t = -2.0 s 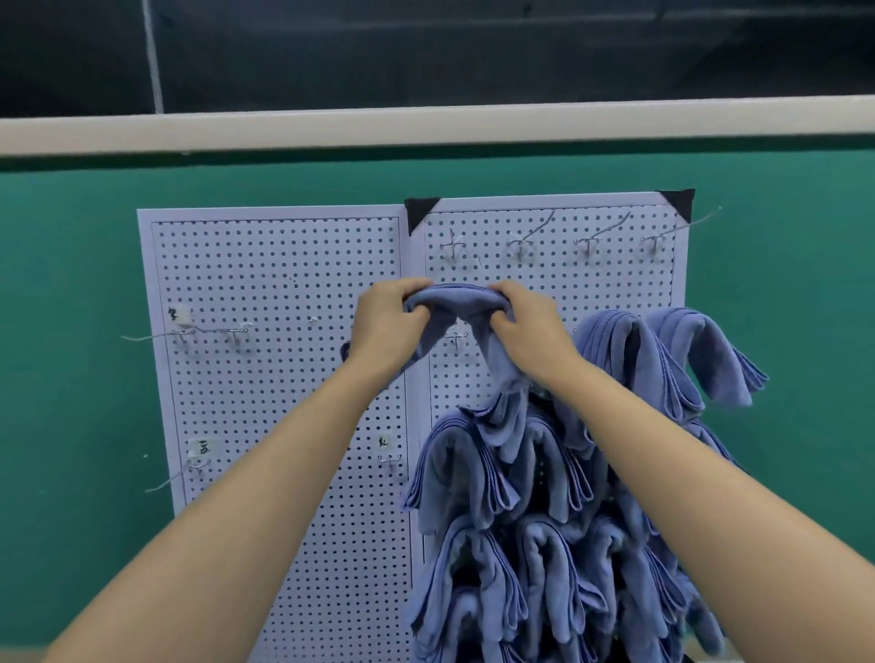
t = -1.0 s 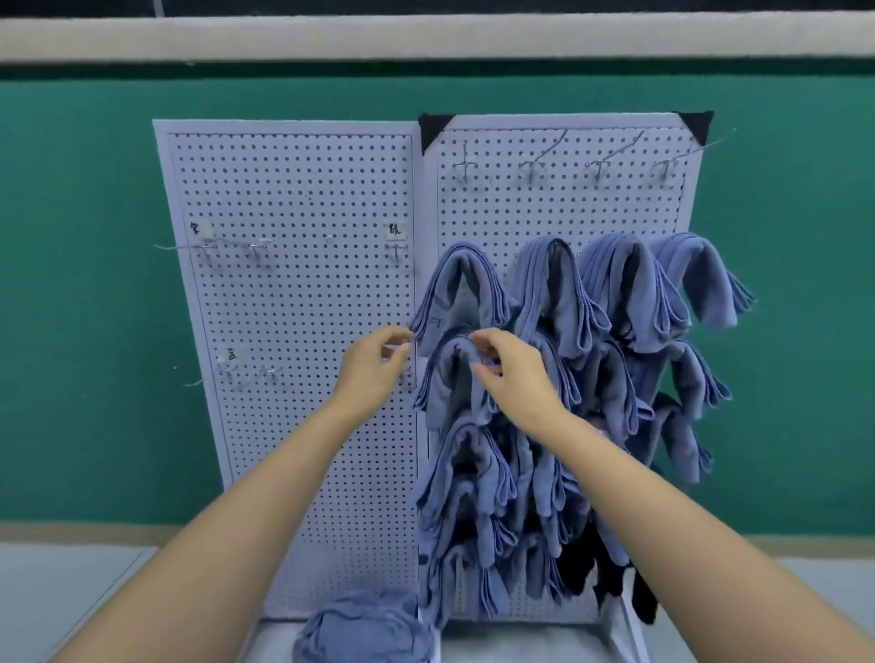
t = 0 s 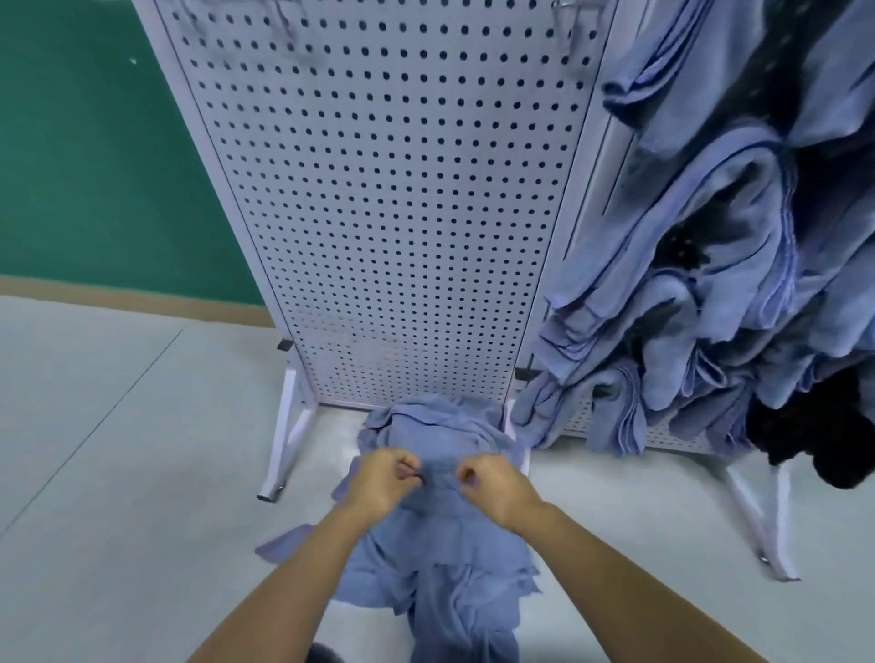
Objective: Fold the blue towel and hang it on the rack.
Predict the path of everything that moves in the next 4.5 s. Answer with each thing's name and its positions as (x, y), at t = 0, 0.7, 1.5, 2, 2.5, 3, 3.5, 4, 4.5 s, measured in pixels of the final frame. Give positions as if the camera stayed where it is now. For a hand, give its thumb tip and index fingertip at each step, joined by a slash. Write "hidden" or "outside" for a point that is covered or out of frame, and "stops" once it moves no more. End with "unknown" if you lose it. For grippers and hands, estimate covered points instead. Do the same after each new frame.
blue towel: (437, 519) (460, 452) outside outside outside outside outside outside outside
left hand: (406, 485)/(414, 477) (436, 400)/(449, 400) outside outside outside outside (874, 496)/(809, 499) outside (686, 193)/(698, 232)
right hand: (466, 483)/(461, 485) (479, 405)/(488, 414) outside outside outside outside outside outside/(802, 436) outside

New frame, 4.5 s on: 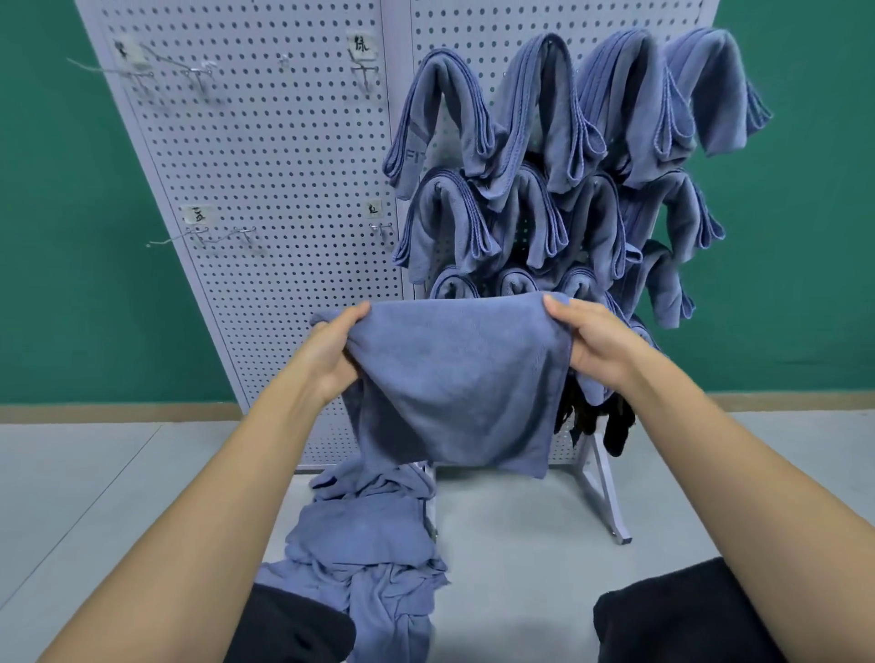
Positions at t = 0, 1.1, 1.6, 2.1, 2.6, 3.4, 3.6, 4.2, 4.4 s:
blue towel: (458, 380) (486, 308) (480, 333) (474, 374) (471, 413) (467, 419) (472, 414) (505, 352) (493, 290)
left hand: (372, 304)/(385, 314) (345, 199)/(340, 191) (328, 245)/(339, 251) (354, 291)/(361, 295) (442, 339)/(446, 339) (454, 337)/(462, 331) (463, 332)/(476, 327) (427, 347)/(429, 353) (448, 350)/(452, 383)
right hand: (542, 300)/(525, 304) (622, 194)/(623, 184) (624, 239)/(622, 239) (594, 277)/(591, 286) (488, 343)/(490, 339) (492, 345)/(481, 328) (481, 361)/(475, 318) (477, 271)/(518, 273) (494, 175)/(540, 193)

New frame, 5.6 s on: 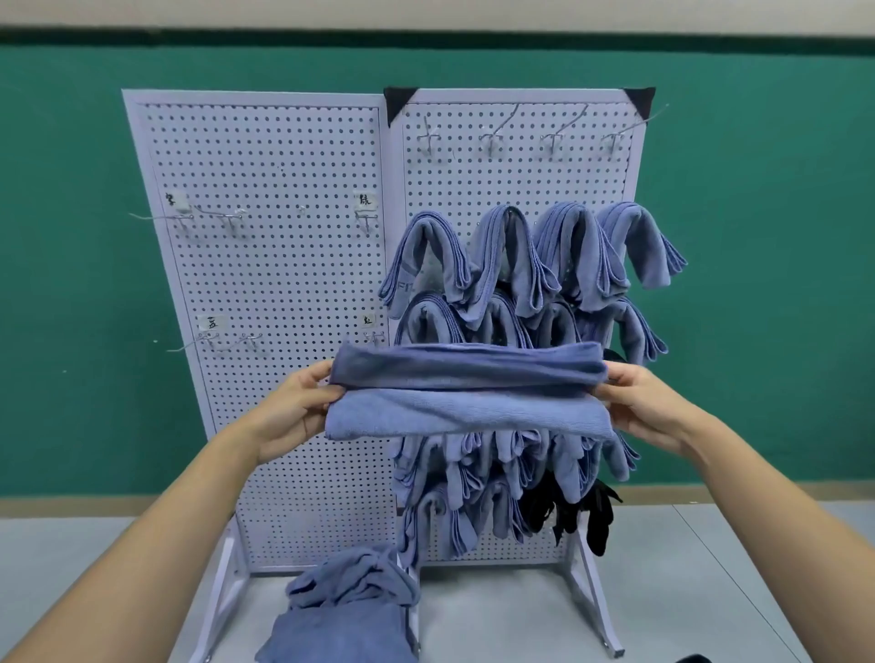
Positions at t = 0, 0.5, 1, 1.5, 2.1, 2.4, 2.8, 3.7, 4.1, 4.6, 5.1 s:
blue towel: (468, 391) (465, 408) (476, 398) (481, 372) (508, 349) (575, 249) (667, 122) (655, 133) (655, 134) (640, 155) hidden
left hand: (349, 391)/(364, 373) (383, 385)/(347, 398) (390, 454)/(380, 441) (508, 395)/(454, 356) (496, 310)/(505, 303) (554, 234)/(558, 238) (611, 140)/(637, 131) (613, 139)/(628, 127) (625, 142)/(623, 131) (465, 276)/(465, 292) (289, 517)/(288, 526)
right hand: (577, 403)/(562, 381) (560, 365)/(569, 391) (534, 321)/(536, 312) (482, 284)/(491, 287) (546, 314)/(538, 309) (588, 280)/(583, 234) (705, 148)/(685, 119) (665, 164)/(654, 152) (658, 152)/(666, 127) (507, 311)/(499, 310) (369, 536)/(367, 539)

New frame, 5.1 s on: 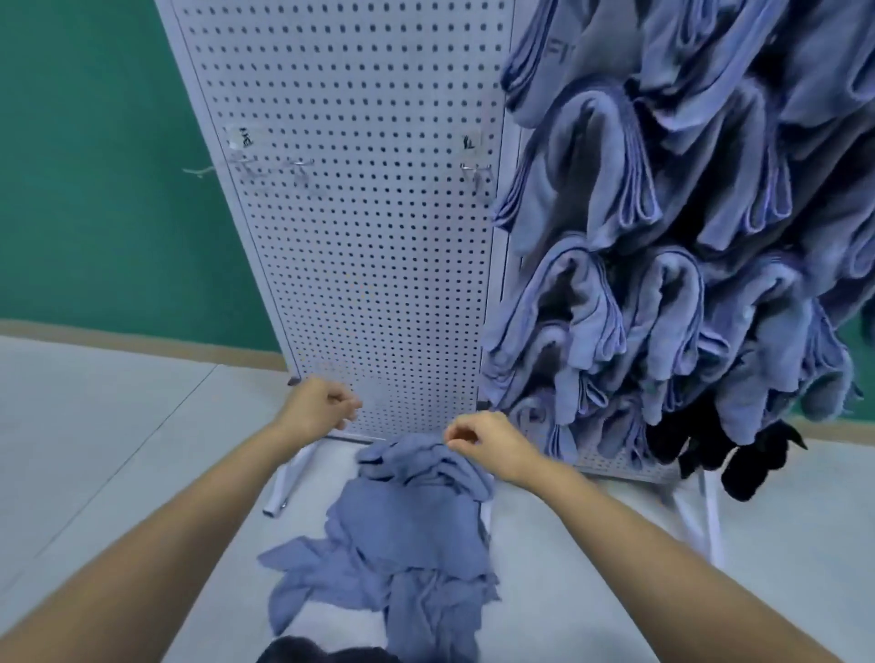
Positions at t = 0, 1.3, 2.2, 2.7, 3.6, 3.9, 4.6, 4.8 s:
blue towel with Yoga Fitness print: (407, 526) (416, 492) (607, 583) (665, 476) (640, 468) (631, 494) (662, 454) (710, 422)
left hand: (354, 406)/(353, 416) (425, 443)/(442, 413) (649, 466)/(627, 448) (628, 340)/(654, 355) (523, 328)/(520, 342) (485, 355)/(500, 368) (482, 314)/(488, 320) (481, 273)/(497, 268)
right hand: (452, 443)/(449, 445) (449, 439)/(436, 438) (659, 358)/(637, 353) (694, 373)/(690, 406) (808, 342)/(763, 363) (753, 368)/(735, 357) (831, 294)/(793, 307) outside/(874, 240)

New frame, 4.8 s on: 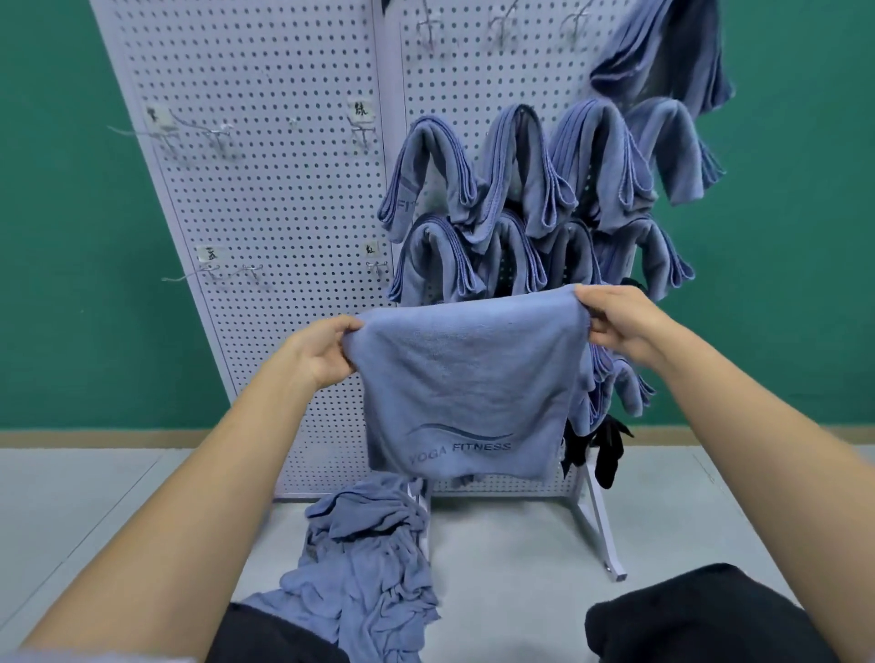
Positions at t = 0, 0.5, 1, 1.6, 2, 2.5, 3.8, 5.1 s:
blue towel with Yoga Fitness print: (468, 385) (472, 381) (465, 387) (462, 402) (466, 462) (455, 481) (485, 299) (496, 284)
left hand: (365, 328)/(375, 325) (354, 295)/(357, 290) (343, 310)/(354, 290) (351, 327)/(356, 336) (420, 390)/(420, 390) (451, 390)/(457, 389) (434, 384)/(466, 417) (369, 240)/(369, 273)
right hand: (571, 289)/(562, 293) (573, 277)/(574, 275) (577, 306)/(575, 298) (582, 324)/(575, 323) (493, 384)/(496, 387) (466, 397)/(460, 394) (498, 182)/(537, 198) (621, 225)/(619, 258)

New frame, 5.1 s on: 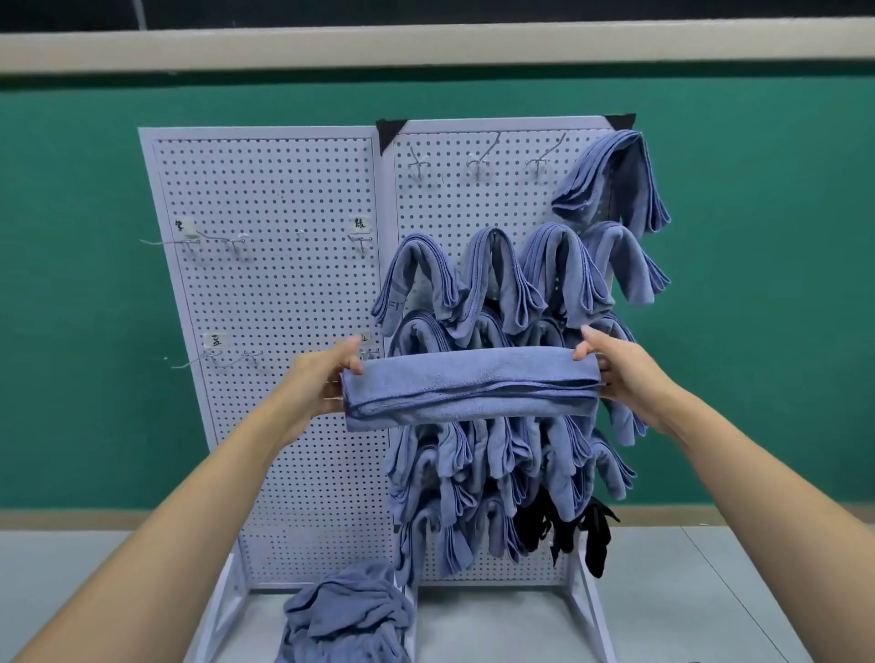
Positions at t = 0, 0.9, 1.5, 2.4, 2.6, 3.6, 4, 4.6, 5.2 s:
blue towel with Yoga Fitness print: (472, 385) (537, 366) (524, 306) (571, 146) (580, 98) (561, 150) (556, 166) hidden hidden
left hand: (361, 346)/(360, 376) (529, 340)/(506, 348) (489, 282)/(498, 282) (529, 151)/(546, 144) (528, 103)/(541, 107) (534, 178)/(528, 169) (440, 257)/(442, 264) (310, 538)/(312, 547) (337, 626)/(338, 606)
right hand: (578, 335)/(578, 363) (512, 262)/(516, 266) (582, 295)/(574, 289) (613, 143)/(608, 143) (611, 104)/(619, 119) (574, 186)/(582, 161) (478, 293)/(474, 287) (377, 555)/(374, 558) (357, 618)/(358, 597)

